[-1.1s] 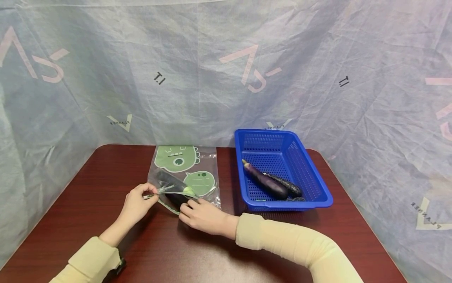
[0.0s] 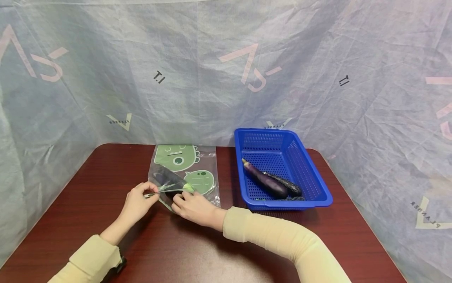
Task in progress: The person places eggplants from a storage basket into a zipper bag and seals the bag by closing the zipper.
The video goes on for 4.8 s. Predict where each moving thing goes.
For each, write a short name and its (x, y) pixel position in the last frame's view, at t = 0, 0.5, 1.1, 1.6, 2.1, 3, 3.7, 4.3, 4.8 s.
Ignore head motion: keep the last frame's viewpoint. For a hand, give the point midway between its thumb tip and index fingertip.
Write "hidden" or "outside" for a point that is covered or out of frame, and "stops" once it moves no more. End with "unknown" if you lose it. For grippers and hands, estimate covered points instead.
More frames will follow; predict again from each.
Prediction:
right hand: (179, 204) (179, 203) (181, 206) (188, 199) (202, 189) (230, 178) (258, 169) (277, 172) (284, 176)

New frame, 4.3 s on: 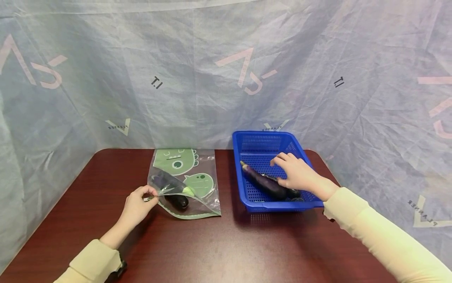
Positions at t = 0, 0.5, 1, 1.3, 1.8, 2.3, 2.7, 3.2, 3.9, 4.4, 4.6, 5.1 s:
slim dark eggplant with bright green tip: (272, 179) (272, 179) (272, 179) (278, 183) (278, 182) (278, 182) (278, 181) (276, 176) (272, 164) (268, 156) (265, 151) (257, 143)
right hand: (275, 174) (282, 177) (284, 183) (284, 185) (283, 187) (283, 186) (283, 184) (283, 180) (280, 168) (278, 160) (276, 155) (269, 146)

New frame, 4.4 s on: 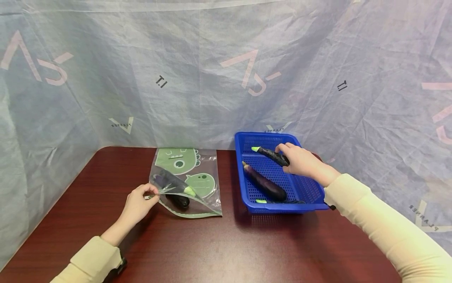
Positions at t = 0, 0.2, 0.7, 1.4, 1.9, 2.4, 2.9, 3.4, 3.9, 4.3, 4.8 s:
slim dark eggplant with bright green tip: (273, 156) (271, 151) (265, 143) (252, 145) (239, 148) (230, 162) (225, 171) (220, 184) (214, 194) (210, 201) (208, 208)
right hand: (280, 161) (278, 156) (272, 148) (260, 148) (247, 152) (237, 164) (234, 174) (230, 186) (224, 196) (220, 202) (216, 209)

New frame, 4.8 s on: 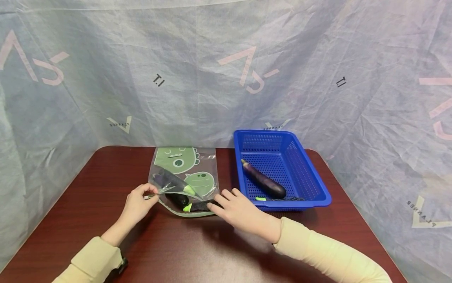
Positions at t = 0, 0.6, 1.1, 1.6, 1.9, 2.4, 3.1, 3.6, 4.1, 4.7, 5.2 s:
slim dark eggplant with bright green tip: (208, 206) (205, 211) (200, 213) (197, 212) (195, 211) (192, 209) (188, 207) (187, 207) stops
right hand: (216, 207) (208, 214) (201, 218) (198, 217) (196, 215) (194, 212) (189, 211) (191, 211) (199, 217) (200, 217) (194, 219)

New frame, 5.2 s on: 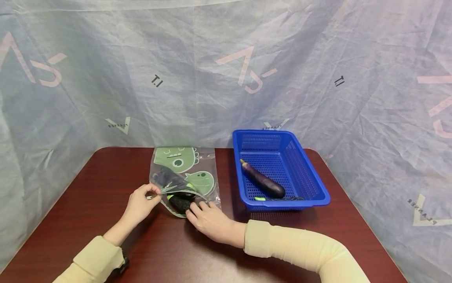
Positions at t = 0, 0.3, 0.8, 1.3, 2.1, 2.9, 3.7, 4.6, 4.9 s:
slim dark eggplant with bright green tip: (184, 205) (180, 202) (178, 200) (178, 200) (176, 198) stops
right hand: (193, 219) (190, 216) (186, 212) (187, 216) (184, 215) (176, 209) (179, 214) (214, 189) (227, 185)

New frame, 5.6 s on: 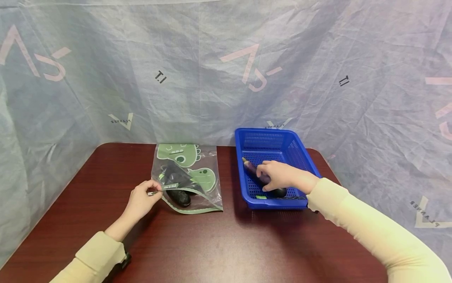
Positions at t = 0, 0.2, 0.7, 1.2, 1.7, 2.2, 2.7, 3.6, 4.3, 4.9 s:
slim dark eggplant with bright green tip: (281, 197) (281, 197) (281, 197) (282, 197) (282, 197) (280, 196) (279, 192) (272, 178) (264, 171) (252, 169)
right hand: (262, 185) (272, 190) (282, 197) (285, 199) (286, 200) (284, 197) (283, 191) (275, 177) (265, 172) (252, 171)

